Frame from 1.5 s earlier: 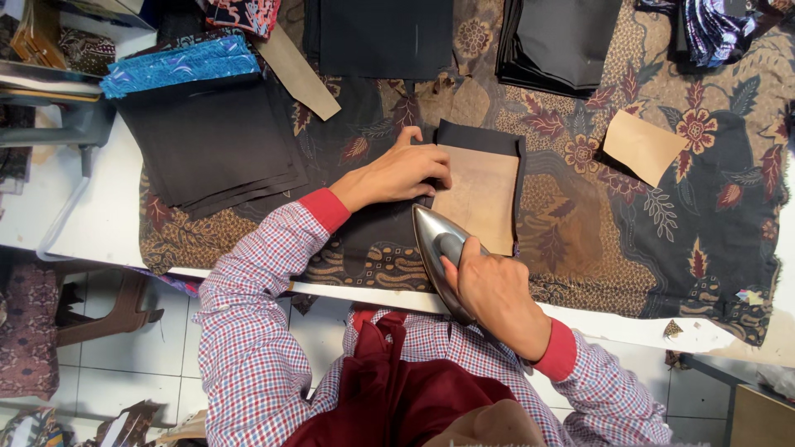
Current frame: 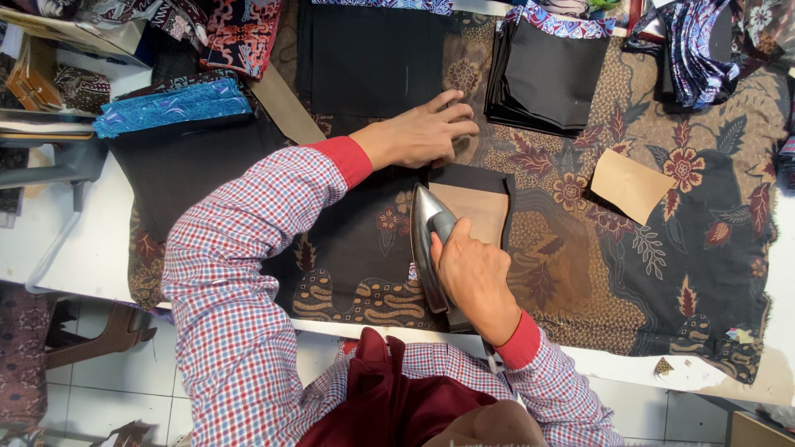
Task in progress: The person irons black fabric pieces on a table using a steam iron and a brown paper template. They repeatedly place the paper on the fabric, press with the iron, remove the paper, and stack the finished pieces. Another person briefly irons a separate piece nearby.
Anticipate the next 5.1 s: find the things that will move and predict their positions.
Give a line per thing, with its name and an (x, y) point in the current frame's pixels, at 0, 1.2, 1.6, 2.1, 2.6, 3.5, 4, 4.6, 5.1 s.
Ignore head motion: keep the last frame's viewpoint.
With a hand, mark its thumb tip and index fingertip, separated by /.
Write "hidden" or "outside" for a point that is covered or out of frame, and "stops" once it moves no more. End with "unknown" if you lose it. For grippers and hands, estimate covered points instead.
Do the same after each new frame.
steam iron: (437, 255) (460, 224) (784, 195) (761, 196) stops
small brown paper piece: (631, 186) (631, 186) (631, 186) (630, 182) (410, 177) (475, 138) (625, 182) stops
black fabric pocket with patterned trim: (475, 211) (475, 211) (475, 211) (475, 211) (475, 211) (475, 211) (457, 224) stops
left hand: (430, 161)/(430, 165) (422, 267)/(425, 256) (434, 267)/(430, 251) (439, 270)/(430, 240) (445, 265)/(433, 251) (451, 244)/(450, 233) (479, 224)/(486, 215) (495, 243)/(499, 211) (494, 244)/(496, 207)
right hand: (433, 235)/(459, 244) (459, 178)/(489, 180) (788, 214)/outside (604, 227)/(632, 190) (446, 210)/(406, 202) (506, 184)/(476, 152) (513, 195)/(518, 184) (500, 185)/(504, 166) (512, 194)/(518, 186)

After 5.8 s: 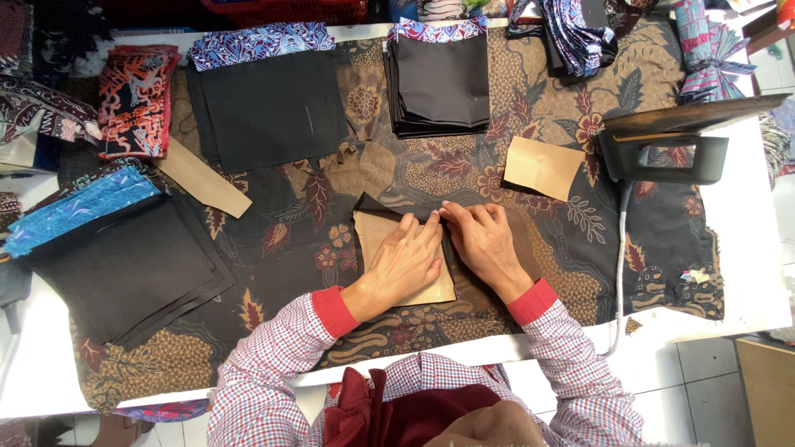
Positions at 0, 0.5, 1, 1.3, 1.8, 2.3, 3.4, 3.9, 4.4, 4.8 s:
steam iron: (668, 147) (668, 147) (529, 222) (487, 228) (512, 221) (512, 221) (512, 221) (512, 221) (486, 216) (464, 209)
black fabric pocket with patterned trim: (402, 248) (400, 248) (400, 249) (397, 251) (380, 259) (370, 254) (361, 259) (360, 261) (374, 258) (379, 254)
left hand: (439, 258)/(434, 221) (439, 260)/(438, 226) (439, 260)/(439, 230) (430, 265)/(431, 239) (345, 223)/(333, 218) (344, 225)/(339, 214) (347, 235)/(345, 219) (344, 235)/(338, 209) (349, 235)/(340, 226) (348, 237)/(344, 229)
right hand: (449, 222)/(447, 201) (650, 180)/(706, 172) (514, 205)/(550, 202) (460, 217)/(496, 206) (369, 219)/(381, 178) (363, 207)/(366, 196) (346, 206)/(351, 202) (351, 226)/(343, 212) (446, 199)/(487, 192) (425, 199)/(468, 184)

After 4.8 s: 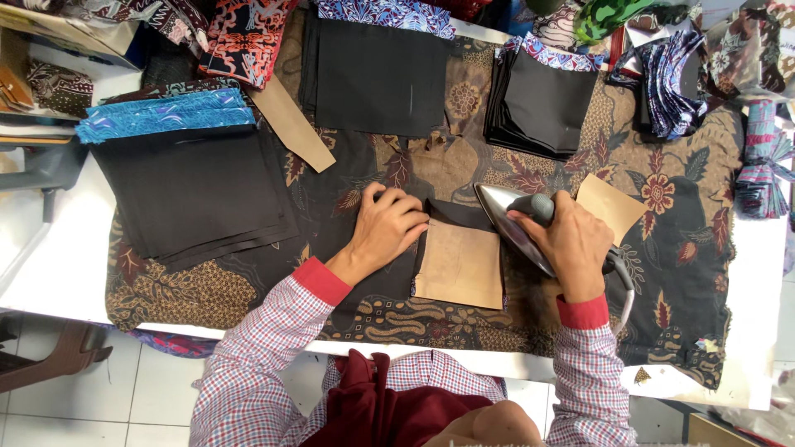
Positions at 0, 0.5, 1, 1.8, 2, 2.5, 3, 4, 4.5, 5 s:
steam iron: (537, 233) (552, 235) (552, 235) (511, 214) (492, 203) (474, 195) (473, 205) (700, 251) stops
small brown paper piece: (610, 207) (610, 207) (610, 207) (610, 207) (610, 207) (610, 207) (610, 207) (610, 207) (538, 198) (435, 211)
left hand: (424, 228)/(423, 220) (424, 237)/(424, 223) (423, 241)/(426, 208) (420, 236)/(421, 229) (422, 245)/(425, 227) (425, 255)/(427, 228) (403, 208)/(403, 200) (415, 230)/(412, 224) (442, 292)/(430, 277) (445, 304)/(426, 282)
right hand: (510, 215)/(555, 212) (432, 211)/(441, 202) (433, 224)/(431, 211) (485, 208)/(527, 199) (465, 205)/(507, 192) (448, 203)/(486, 187) (446, 219)/(480, 199) (670, 272)/(711, 285) (547, 238)/(533, 197) (424, 235)/(421, 201)

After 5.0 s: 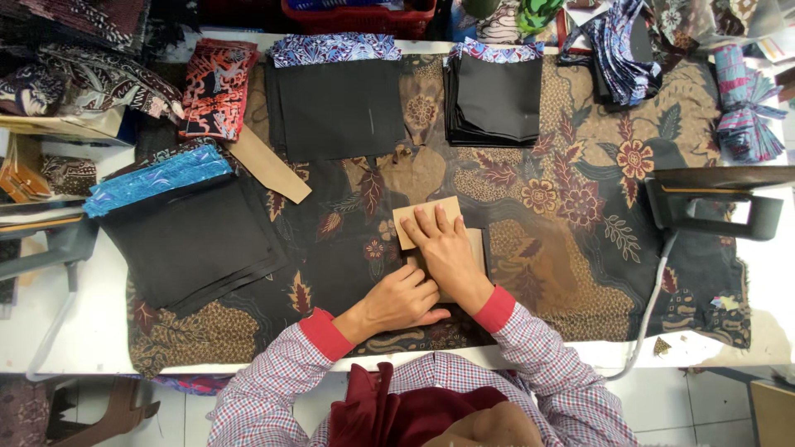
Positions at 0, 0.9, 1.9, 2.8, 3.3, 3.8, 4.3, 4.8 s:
large brown paper template: (447, 263) (447, 263) (612, 184) (596, 183) stops
small brown paper piece: (429, 222) (579, 227) stops
black fabric pocket with patterned trim: (445, 255) (445, 255) (445, 255) (449, 269) (540, 151) (508, 75) stops
left hand: (446, 313)/(424, 295) (403, 261)/(401, 257) (392, 299)/(388, 295) (417, 289)/(419, 283) (490, 95)/(490, 98) (478, 26)/(473, 34) (475, 39)/(468, 29) (484, 118)/(478, 92)
right hand: (418, 248)/(407, 217) (502, 292)/(508, 270) (596, 264)/(604, 254) (479, 317)/(482, 301) (617, 97)/(610, 83) (555, 37)/(560, 34) (556, 39)/(566, 36) (559, 125)/(558, 109)

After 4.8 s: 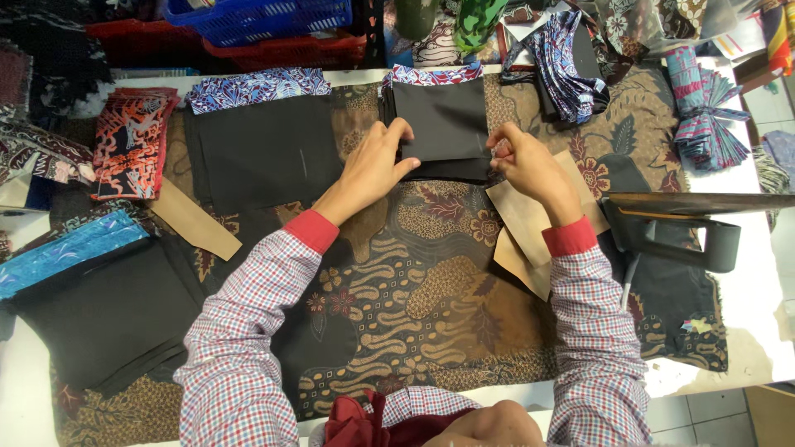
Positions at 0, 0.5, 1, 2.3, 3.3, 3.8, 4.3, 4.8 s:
steam iron: (677, 227) (677, 227) (677, 227) (550, 190) (618, 195) (545, 182) (579, 182) (712, 190)
left hand: (416, 162)/(405, 137) (420, 168)/(414, 148) (413, 140)/(413, 138) (442, 130)/(448, 100) (446, 142)/(437, 104) (445, 143)/(437, 105) (445, 145)/(437, 105) (334, 88)/(337, 82)
right hand: (498, 160)/(495, 144) (493, 136)/(486, 131) (493, 146)/(489, 138) (527, 164)/(568, 161) (590, 172)/(633, 170) (505, 162)/(547, 149) (531, 163)/(570, 148) (763, 201)/(765, 189)

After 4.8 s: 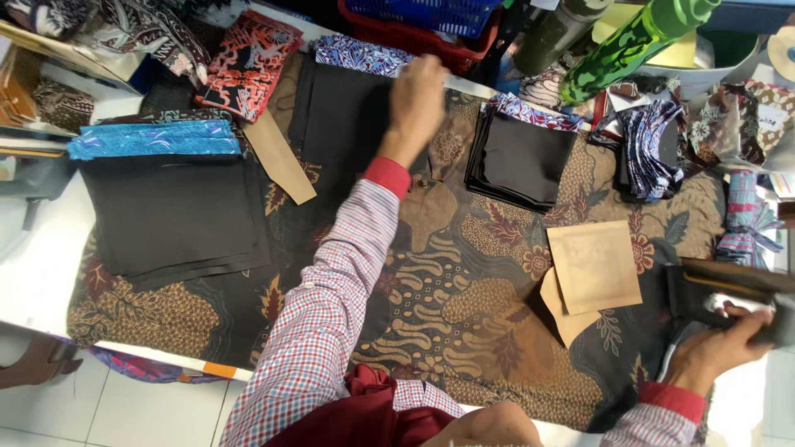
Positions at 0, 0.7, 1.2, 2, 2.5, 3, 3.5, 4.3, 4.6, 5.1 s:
steam iron: (733, 293) (713, 283) stops
large brown paper template: (594, 266) (594, 266) (594, 266) (601, 258) (640, 275) (529, 280) (524, 273) (513, 274) (504, 272) (505, 282)
black fabric pocket with patterned trim: (354, 109) (381, 111) (387, 147) (555, 220) (465, 284) (457, 303) (452, 287) (446, 297) stops
left hand: (439, 81)/(443, 76) (397, 76)/(398, 70) (396, 102)/(393, 100) (521, 237)/(521, 237) (458, 333)/(461, 330) (469, 351)/(477, 343) (451, 341)/(463, 333) (428, 262)/(431, 248) (431, 244)/(425, 239) (420, 329)/(416, 311)
right hand: (777, 316)/(779, 307) (690, 359)/(737, 371) (663, 356)/(703, 357) (579, 297)/(600, 285) (648, 358)/(669, 331) (558, 381)/(574, 346) (553, 366)/(566, 329) (536, 356)/(540, 317) (529, 354)/(533, 316) (531, 361)/(533, 324)

